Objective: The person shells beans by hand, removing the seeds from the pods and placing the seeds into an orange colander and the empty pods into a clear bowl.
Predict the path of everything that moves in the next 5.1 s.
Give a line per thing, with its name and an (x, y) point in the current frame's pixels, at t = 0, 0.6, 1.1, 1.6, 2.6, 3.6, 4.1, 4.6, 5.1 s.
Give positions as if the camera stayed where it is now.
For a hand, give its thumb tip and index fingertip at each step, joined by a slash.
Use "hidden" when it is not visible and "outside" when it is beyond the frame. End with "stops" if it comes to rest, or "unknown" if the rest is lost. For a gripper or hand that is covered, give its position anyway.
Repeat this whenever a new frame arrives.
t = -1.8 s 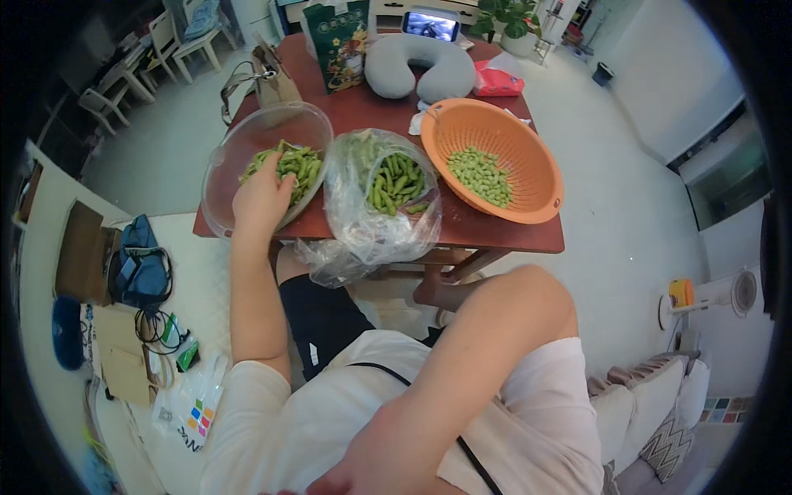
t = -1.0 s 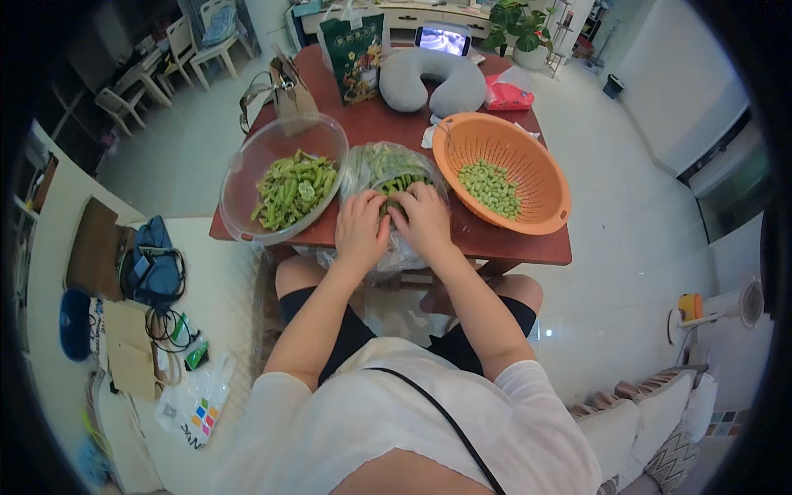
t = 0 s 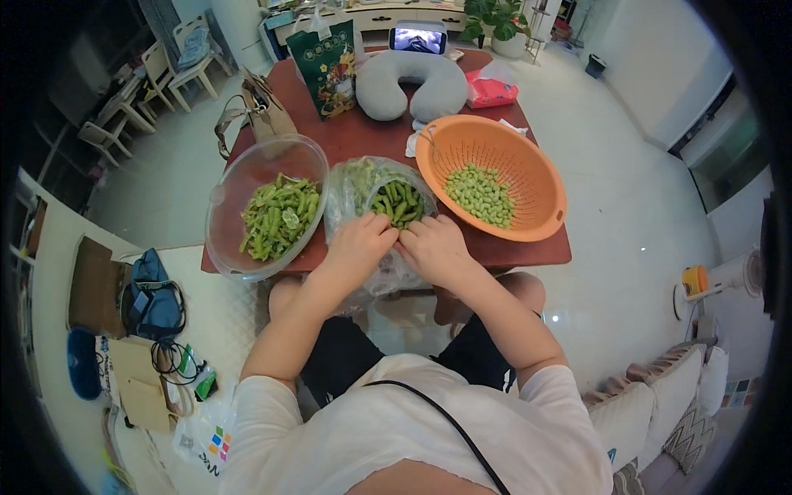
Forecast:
left hand: (382, 247)/(389, 236) (390, 249)/(389, 241) (390, 247)/(392, 240) (396, 249)/(398, 256) (395, 239)/(399, 238) (397, 246)/(396, 239) (398, 242)/(397, 247) (397, 235)/(402, 249) (395, 233)/(402, 248)
right hand: (401, 245)/(410, 243) (398, 236)/(402, 245) (395, 237)/(408, 236) (393, 239)/(403, 236) (409, 229)/(409, 218) (403, 240)/(403, 236) (405, 237)/(406, 234) (404, 235)/(402, 228) (403, 239)/(400, 230)

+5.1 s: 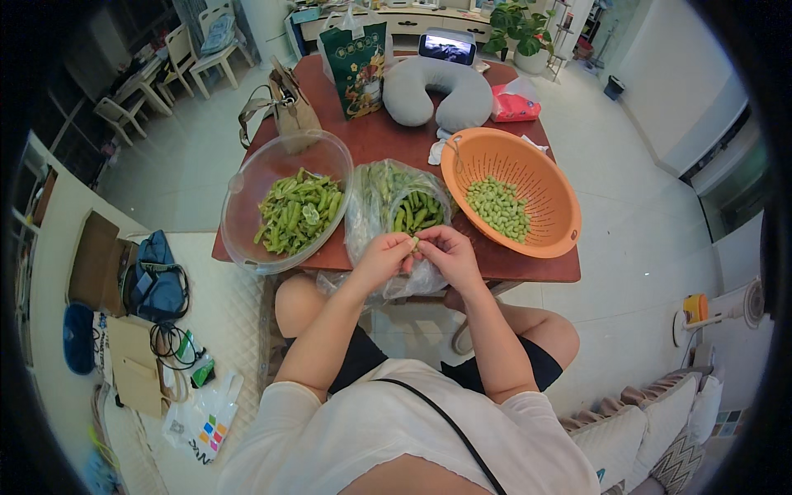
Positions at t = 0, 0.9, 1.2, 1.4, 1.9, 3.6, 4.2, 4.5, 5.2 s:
left hand: (413, 238)/(418, 254) (416, 247)/(414, 259) (414, 248)/(413, 259) (414, 247)/(413, 259) (416, 249)/(417, 259) (410, 245)/(413, 241) (421, 254)/(422, 247) (418, 255)/(420, 248) (418, 248)/(420, 253)
right hand: (420, 245)/(417, 236) (423, 246)/(415, 236) (420, 250)/(417, 238) (421, 248)/(417, 237) (450, 243)/(448, 234) (400, 200)/(396, 181) (426, 240)/(432, 244) stops

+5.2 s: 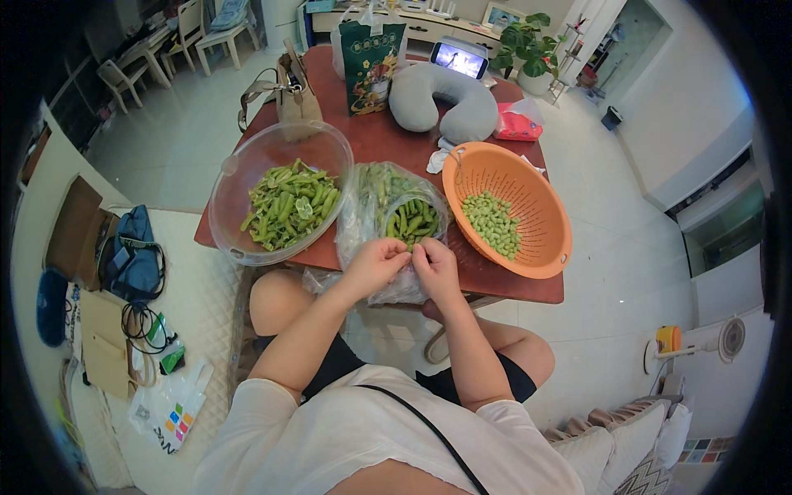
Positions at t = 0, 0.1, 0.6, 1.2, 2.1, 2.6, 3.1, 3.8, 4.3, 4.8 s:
green bean pod: (410, 249) (410, 247) (395, 235) hidden hidden hidden hidden hidden hidden hidden
left hand: (407, 254)/(408, 259) (407, 251)/(407, 256) (396, 231)/(401, 243) (406, 250)/(403, 262) (408, 256)/(410, 265) (411, 258)/(412, 267) (408, 254)/(411, 265) (406, 249)/(408, 260) (408, 250)/(407, 261) (411, 255)/(410, 262)
right hand: (412, 249)/(418, 256) (413, 251)/(419, 259) (395, 238)/(407, 244) (312, 190)/(323, 170) (411, 242)/(413, 251) (412, 243)/(417, 252) (412, 242)/(416, 251) (411, 252)/(414, 245) stops

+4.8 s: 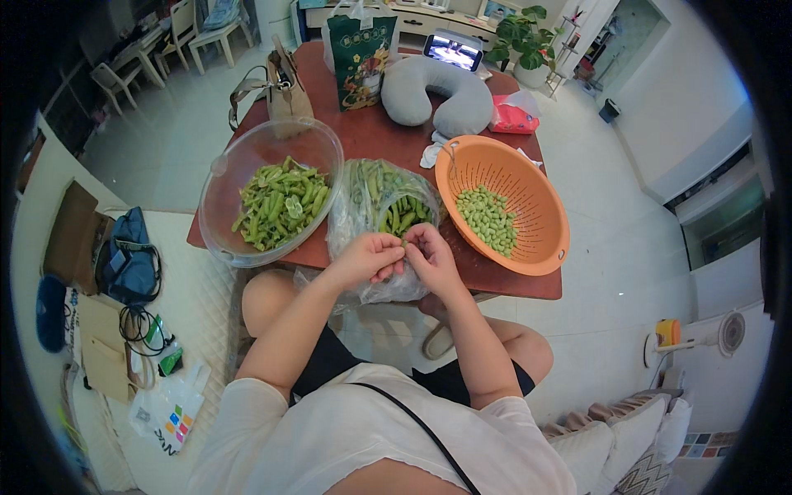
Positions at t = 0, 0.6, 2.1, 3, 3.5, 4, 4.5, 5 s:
right hand: (407, 247)/(409, 240) (407, 250)/(408, 241) (402, 247)/(402, 238) (404, 250)/(403, 238) (404, 246)/(401, 234) (402, 249)/(401, 239) (409, 244)/(409, 237) (500, 224)/(515, 214)

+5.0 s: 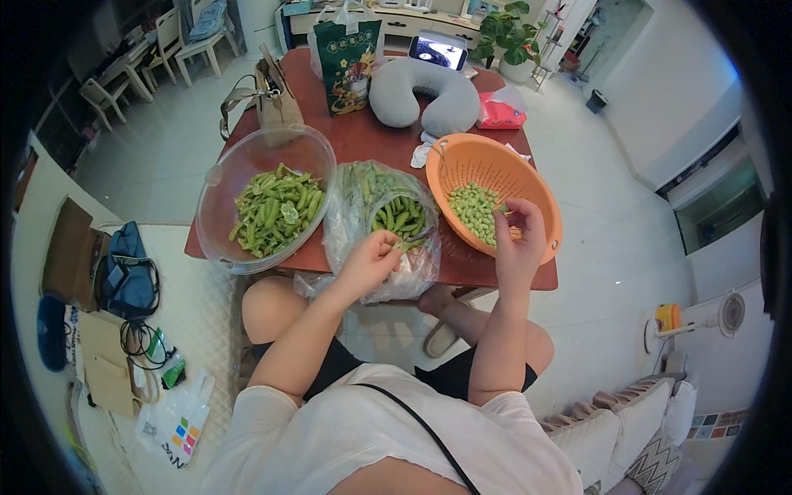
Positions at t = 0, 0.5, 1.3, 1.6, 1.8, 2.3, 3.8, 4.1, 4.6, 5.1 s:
green bean pod: (402, 246) (398, 245) (405, 249) (405, 246) (404, 245) (402, 241) (404, 241) (402, 243) (408, 249) (289, 213)
left hand: (400, 250)/(397, 248) (393, 248)/(394, 244) (403, 256)/(401, 253) (402, 247)/(398, 256) (398, 244)/(396, 256) (400, 246)/(399, 253) (401, 250)/(399, 253) (400, 248)/(398, 252) (403, 261)/(401, 255) (287, 216)/(282, 212)
right hand: (491, 218)/(506, 208) (399, 248)/(411, 241) (407, 250)/(409, 255) (406, 248)/(406, 253) (405, 249)/(405, 252) (410, 243)/(413, 238) (419, 238)/(413, 231) (440, 245)/(440, 234) (487, 244)/(482, 230) (412, 286)/(409, 266)

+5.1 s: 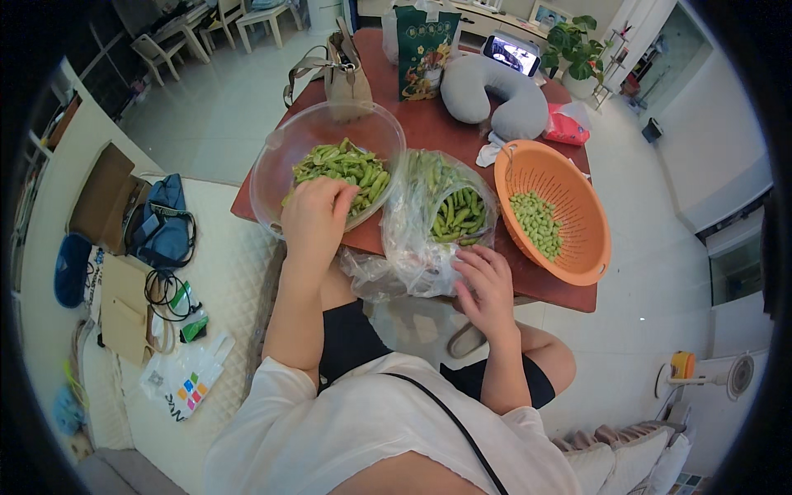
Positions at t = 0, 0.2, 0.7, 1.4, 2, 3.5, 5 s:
green bean pod: hidden hidden hidden hidden (460, 234) (450, 222) (462, 232)
left hand: (349, 192)/(345, 187) (383, 213)/(389, 200) (413, 227)/(416, 196) (438, 235)/(448, 212) (445, 235)/(446, 231) (451, 204)/(461, 207) (463, 239)/(462, 251)
right hand: (460, 282)/(461, 262) (446, 291)/(458, 258) (475, 261)/(479, 245) (477, 229)/(482, 220) (480, 242)/(483, 223) (463, 256)/(470, 250) (465, 224)/(467, 232)

